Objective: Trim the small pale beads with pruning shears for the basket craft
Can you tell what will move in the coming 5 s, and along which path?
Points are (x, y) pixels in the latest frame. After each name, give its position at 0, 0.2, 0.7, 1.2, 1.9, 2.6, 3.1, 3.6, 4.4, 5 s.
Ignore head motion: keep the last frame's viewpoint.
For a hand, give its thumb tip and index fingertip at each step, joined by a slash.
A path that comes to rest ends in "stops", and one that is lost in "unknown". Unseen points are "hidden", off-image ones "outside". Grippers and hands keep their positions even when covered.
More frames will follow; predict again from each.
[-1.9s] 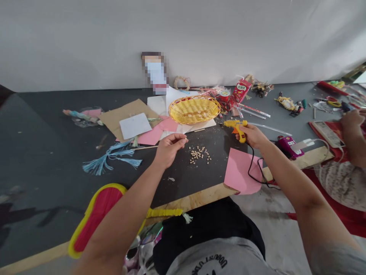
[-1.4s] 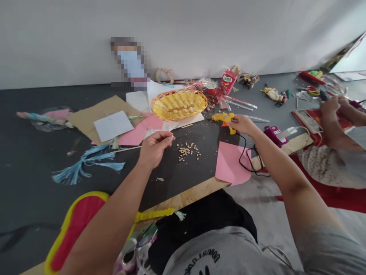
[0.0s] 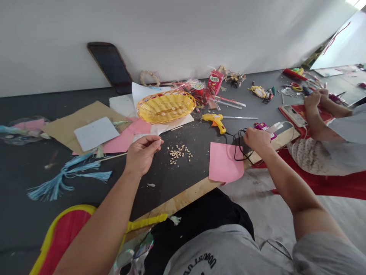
black power cord: (239, 145) (238, 142) (244, 140) stops
pink paper sheet: (225, 163) (225, 163) (225, 163) (225, 163) (225, 163) (225, 163) (225, 163) (225, 163) (226, 169) (227, 172)
left hand: (164, 142)/(159, 139) (164, 143)/(160, 139) (164, 142)/(160, 139) (165, 149)/(169, 148) (165, 148)/(171, 147) (168, 147)/(173, 145) (162, 140)/(167, 138) (159, 160)/(165, 159) (221, 199)/(219, 182) (222, 199)/(220, 182)
right hand: (247, 135)/(248, 135) (248, 128)/(249, 128) (238, 119)/(237, 119) (183, 139)/(173, 141) (178, 139)/(179, 142) (189, 118)/(195, 125) (197, 137)/(195, 139) (201, 137)/(201, 141) (208, 144)/(208, 147) (204, 157)/(206, 158)

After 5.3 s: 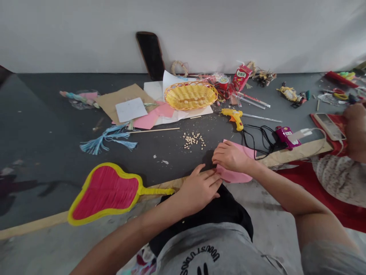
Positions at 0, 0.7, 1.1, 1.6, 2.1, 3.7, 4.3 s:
left hand: (220, 194)/(223, 182) (166, 159)/(169, 154) (159, 156)/(163, 151) (160, 157)/(163, 154) (174, 144)/(178, 143) (115, 103)/(113, 95) (185, 140)/(187, 135)
right hand: (213, 160)/(216, 162) (204, 147)/(206, 151) (189, 152)/(192, 152) (196, 142)/(197, 147) (211, 134)/(211, 138) (226, 132)/(222, 137) (237, 128)/(234, 126)

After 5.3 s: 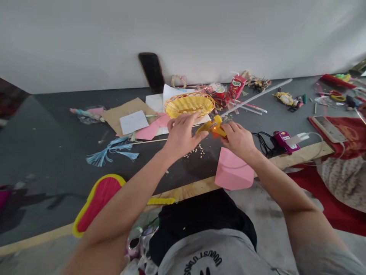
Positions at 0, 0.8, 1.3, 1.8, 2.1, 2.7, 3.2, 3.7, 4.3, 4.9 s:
yellow hot glue gun: (213, 126) (211, 142) (211, 143) (209, 128) (241, 101) (216, 120) (210, 130) (209, 133) stops
left hand: (205, 132)/(199, 117) (209, 149)/(206, 144) (208, 150)/(205, 145) (206, 133)/(202, 116) (218, 176)/(219, 171) (239, 195)/(238, 176) (184, 141)/(188, 141) (178, 143)/(187, 144) (181, 137)/(179, 138) (182, 136)/(182, 137)
right hand: (224, 135)/(221, 130) (221, 130)/(223, 131) (220, 132)/(222, 134) (211, 140)/(214, 139) (234, 113)/(237, 116) (212, 128)/(209, 133) (208, 135)/(205, 139) (208, 129)/(206, 137) (210, 130)/(207, 142) (208, 134)/(207, 143)

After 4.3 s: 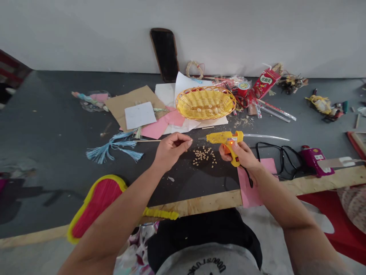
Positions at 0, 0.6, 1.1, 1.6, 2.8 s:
yellow hot glue gun: (228, 140) (225, 142) (225, 143) (224, 142) (239, 130)
left hand: (193, 142)/(190, 142) (196, 144)/(194, 142) (196, 145)/(194, 142) (196, 145)/(194, 143) (194, 147)/(195, 148)
right hand: (232, 142)/(225, 152) (229, 146)/(224, 154) (228, 146)/(225, 156) (227, 147)/(221, 153) (239, 124)/(236, 135)

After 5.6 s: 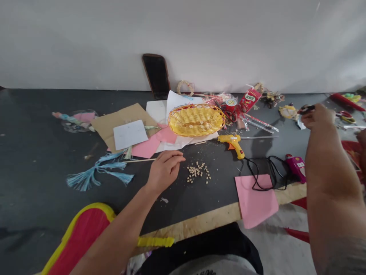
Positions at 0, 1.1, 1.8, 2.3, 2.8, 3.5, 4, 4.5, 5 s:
red-handled pruning shears: (306, 112) (229, 179) (241, 186) (235, 181) (234, 172) (221, 149) (198, 152) (197, 157) (197, 158)
short pale wooden stick: (200, 143) hidden hidden hidden hidden (189, 150) (175, 158) (178, 161) (179, 163)
left hand: (178, 158)/(184, 160) (209, 183)/(208, 175) (201, 144)/(203, 141) (198, 143)/(202, 140) (197, 146)/(199, 145) (192, 155)/(192, 150) (181, 160)/(179, 158) (183, 162)/(182, 166) (183, 165)/(182, 169)
right hand: (310, 107)/(314, 106) (234, 213)/(234, 193) (241, 209)/(232, 189) (234, 207)/(225, 186) (234, 200)/(225, 181) (228, 168)/(220, 156) (210, 167)/(201, 156) (211, 170)/(201, 160) (211, 171)/(201, 162)

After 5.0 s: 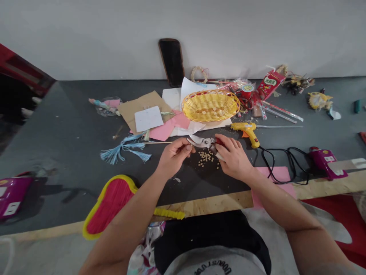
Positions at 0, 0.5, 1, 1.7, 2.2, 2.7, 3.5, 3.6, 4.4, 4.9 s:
short pale wooden stick: (189, 144) (190, 144) (191, 143) (191, 147) (192, 148) (194, 150) stops
left hand: (194, 146)/(193, 151) (194, 146)/(193, 150) (192, 145)/(192, 145) (195, 145)/(193, 149) (195, 147)/(194, 154) (200, 151)/(196, 154) (199, 151)/(198, 155) (199, 151)/(197, 152) (200, 152)/(197, 157) (200, 152)/(198, 154)
right hand: (221, 157)/(212, 147) (222, 157)/(212, 149) (222, 152)/(216, 145) (220, 156)/(213, 148) (220, 157)/(216, 139) (222, 157)/(214, 140) (223, 158)/(213, 141) (223, 157)/(213, 139) (222, 159)/(212, 141) (222, 157)/(213, 137)

